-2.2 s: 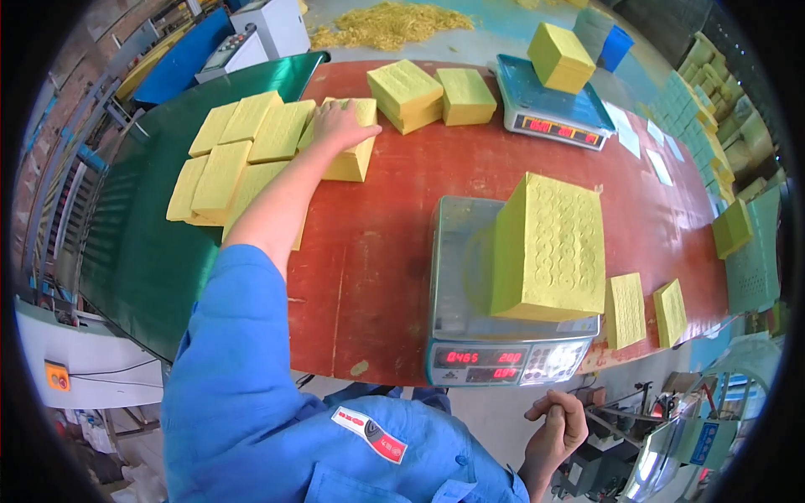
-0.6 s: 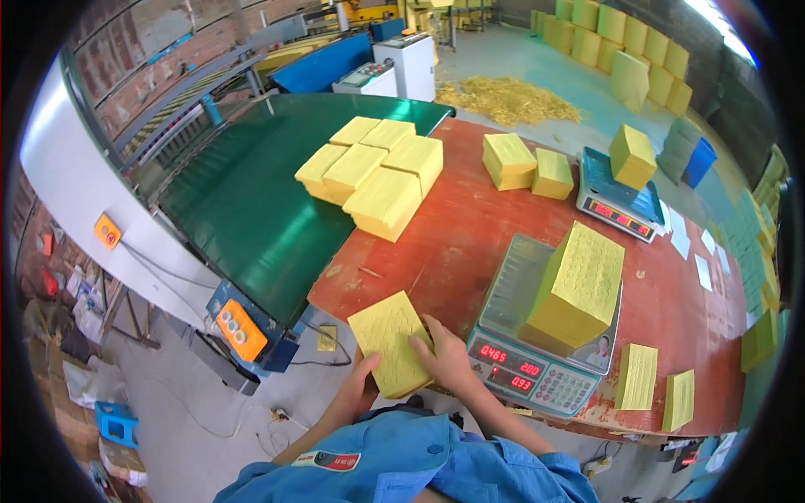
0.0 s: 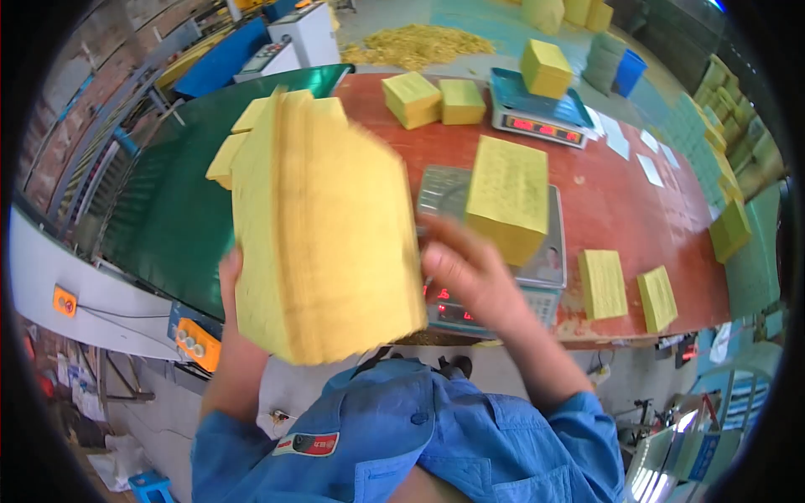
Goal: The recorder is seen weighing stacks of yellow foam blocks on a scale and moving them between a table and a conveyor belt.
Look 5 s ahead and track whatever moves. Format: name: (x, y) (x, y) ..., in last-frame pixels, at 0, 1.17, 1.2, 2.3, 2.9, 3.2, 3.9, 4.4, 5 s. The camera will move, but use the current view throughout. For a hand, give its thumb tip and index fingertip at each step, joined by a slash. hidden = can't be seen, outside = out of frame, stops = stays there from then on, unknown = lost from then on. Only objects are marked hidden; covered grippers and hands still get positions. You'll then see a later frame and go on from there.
yellow embossed paper block: (508, 199) (508, 199) (508, 199) (504, 231) (504, 229) (500, 230) (493, 234) (503, 218) (503, 218)
yellow embossed paper block: (324, 233) (529, 155) (530, 156) (530, 158) (520, 149) (518, 150) (507, 150) (522, 159) (522, 159)
left hand: (234, 241)/(283, 214) (499, 106)/(497, 128) (499, 106)/(498, 128) (484, 150)/(498, 153) (466, 142)/(492, 152) (484, 158)/(492, 153) (454, 166)/(456, 166) (342, 270)/(326, 252) (342, 272)/(327, 255)
right hand: (426, 251)/(416, 221) (559, 164)/(540, 171) (559, 164)/(540, 171) (552, 184)/(541, 177) (559, 158)/(535, 150) (531, 161)/(516, 154) (551, 161)/(537, 149) (581, 314)/(573, 312) (580, 310)/(573, 309)

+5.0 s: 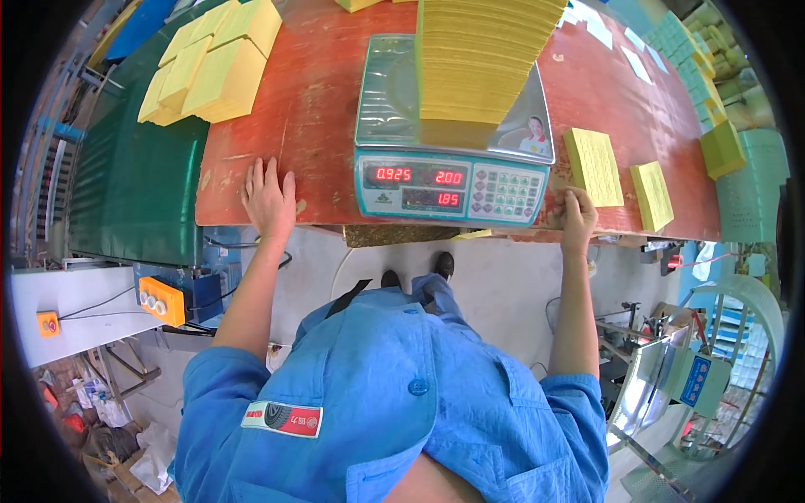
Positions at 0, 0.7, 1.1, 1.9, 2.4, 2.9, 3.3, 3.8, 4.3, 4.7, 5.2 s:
thin bunch of yellow sheets: hidden outside outside outside (619, 224) (663, 188) (585, 162) (583, 163) (585, 163) (586, 164) (592, 163)
left hand: (288, 175)/(270, 160) outside outside outside (589, 244)/(596, 212) (558, 174)/(543, 160) (556, 174)/(548, 170) (556, 173)/(555, 172) (570, 179)/(561, 173) (574, 186)/(567, 173) (599, 177)/(605, 160)
right hand: (568, 193)/(561, 191) (561, 198)/(555, 199) (547, 205)/(541, 203) (572, 182)/(550, 176) (625, 242)/(618, 216) (683, 199)/(675, 177) (604, 163)/(594, 146) (601, 162)/(597, 143) (599, 167)/(599, 152) stops

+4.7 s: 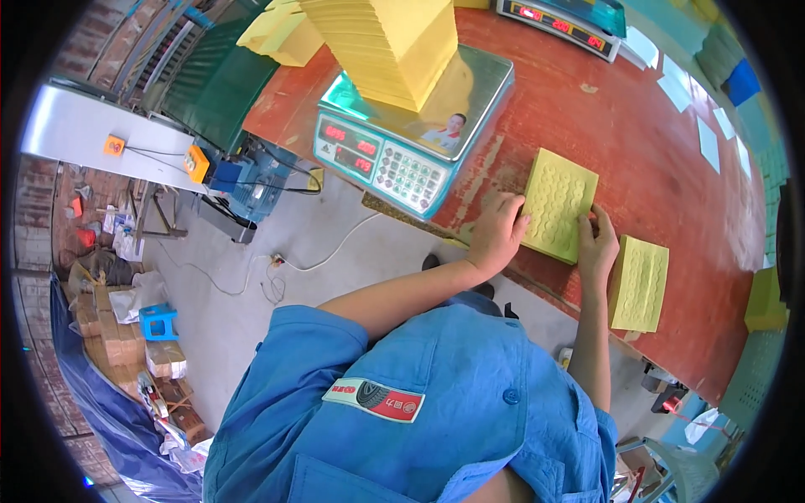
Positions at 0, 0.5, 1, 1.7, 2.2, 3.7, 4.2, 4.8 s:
yellow embossed paper block: (405, 63) (405, 63) (391, 71) (408, 119) (464, 160) (754, 315) (756, 291) (756, 291)
yellow embossed paper block: (371, 15) (371, 15) outside (445, 48) (429, 75) hidden (780, 283) (780, 283)
yellow embossed paper block: (298, 38) (298, 38) (298, 38) (298, 38) (298, 38) (298, 38) (298, 38) (316, 44)
left hand: (526, 218)/(521, 200) (462, 176)/(472, 156) outside (396, 1)/(429, 34) (387, 37)/(422, 63) (761, 330)/(767, 307) (403, 29)/(379, 0) (315, 32)/(299, 21)
right hand: (585, 218)/(592, 206) (584, 214)/(590, 206) (504, 96)/(507, 78) (486, 177)/(481, 165) (468, 193)/(453, 177) (694, 360)/(697, 355) (670, 242)/(673, 219) (299, 186)/(299, 176)

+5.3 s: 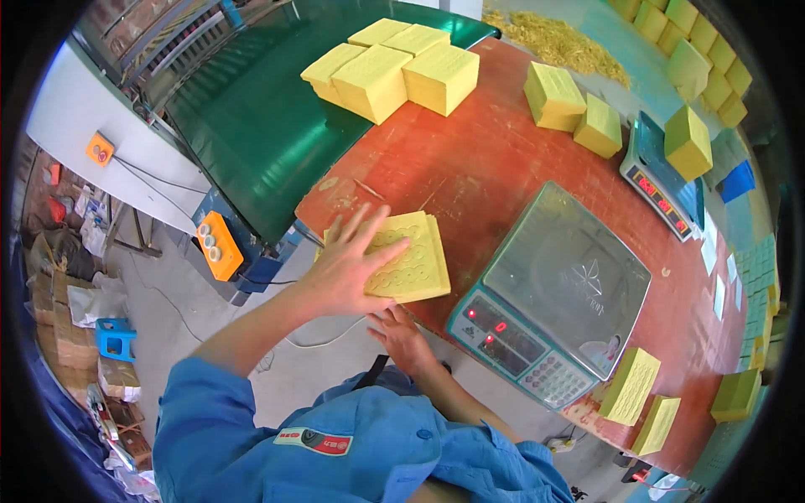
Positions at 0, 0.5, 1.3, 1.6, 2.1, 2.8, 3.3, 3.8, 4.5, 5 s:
yellow embossed paper block: (400, 257) (395, 240) (404, 238) (398, 211) (406, 230) (488, 198) (613, 269) (601, 266) stops
yellow embossed paper block: (443, 77) (443, 77) (443, 77) (443, 77) (443, 77) (443, 77) (443, 77) (447, 86) (415, 228) (374, 255)
left hand: (387, 301)/(405, 240) (349, 270)/(349, 218) (357, 273)/(362, 207) (348, 236)/(378, 208) (379, 219)/(384, 196) (428, 159)/(477, 184) (585, 241)/(595, 262) (469, 75)/(447, 48) (383, 249)/(437, 229) (313, 266)/(336, 263)
right hand: (386, 317)/(379, 298) (412, 291)/(422, 281) (408, 295)/(431, 251) (402, 265)/(439, 210) (442, 239)/(448, 236) (480, 254)/(495, 213) (640, 299)/(643, 280) (599, 330)/(608, 302) (459, 218)/(476, 177) (401, 261)/(411, 244)

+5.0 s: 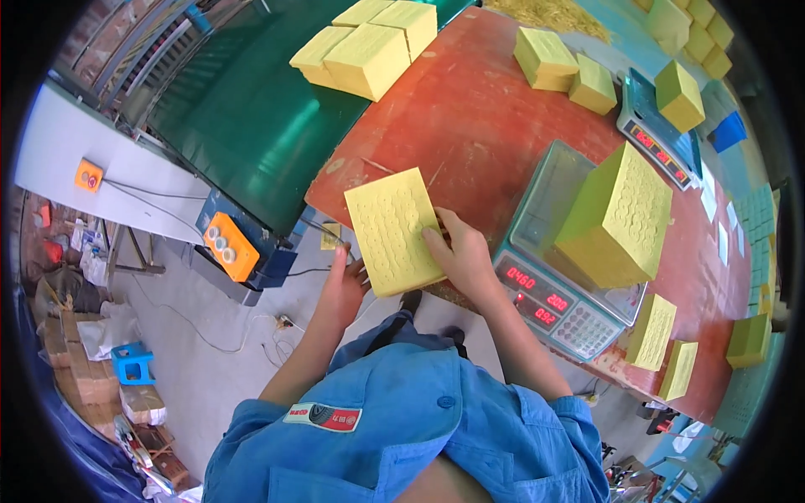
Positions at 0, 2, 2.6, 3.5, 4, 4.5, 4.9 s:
yellow embossed paper block: (395, 231) (669, 183) (666, 183) (679, 197) stops
left hand: (338, 249)/(358, 244) (679, 148)/(647, 147) (627, 99)/(616, 118) (418, 200)/(405, 172) (415, 200)/(403, 176) (412, 166)/(405, 161) (671, 202)/(692, 179)
right hand: (429, 232)/(435, 215) (681, 212)/(660, 204) (679, 228)/(671, 212) unknown

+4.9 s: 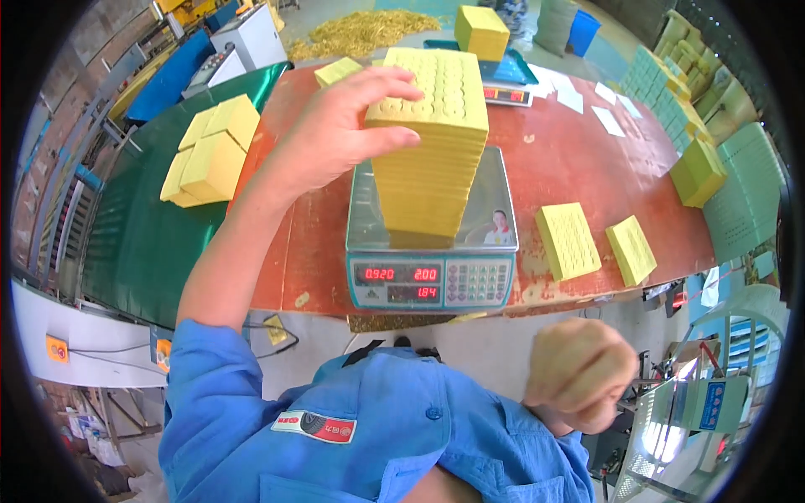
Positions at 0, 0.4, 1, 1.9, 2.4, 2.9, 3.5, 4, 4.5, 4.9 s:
yellow embossed paper block: (425, 205) (425, 205) (425, 205) (425, 205) (425, 205) (425, 205) (425, 241) (469, 237) (633, 217) (671, 199)
yellow embossed paper block: (430, 111) (430, 111) (430, 111) (430, 111) (430, 111) (430, 111) (458, 162) (467, 175) (652, 173) (689, 166)
thin bunch of yellow sheets: (430, 86) (432, 81) (429, 77) (576, 238) stops
left hand: (400, 127)/(410, 94) (409, 115)/(411, 95) (387, 112)/(389, 107) (539, 276)/(525, 261) (557, 267)/(540, 252) (311, 95)/(306, 86) (437, 132)/(441, 156) (429, 142)/(436, 153) (653, 162)/(644, 174) (689, 160)/(675, 167)
right hand: (592, 418)/(563, 411) (529, 370)/(505, 360) (557, 312)/(538, 317) (593, 246)/(582, 226) (589, 240)/(590, 216) (518, 168)/(506, 154) (532, 225)/(516, 214) (509, 255)/(478, 254) (655, 213)/(639, 215) (686, 230)/(685, 226)

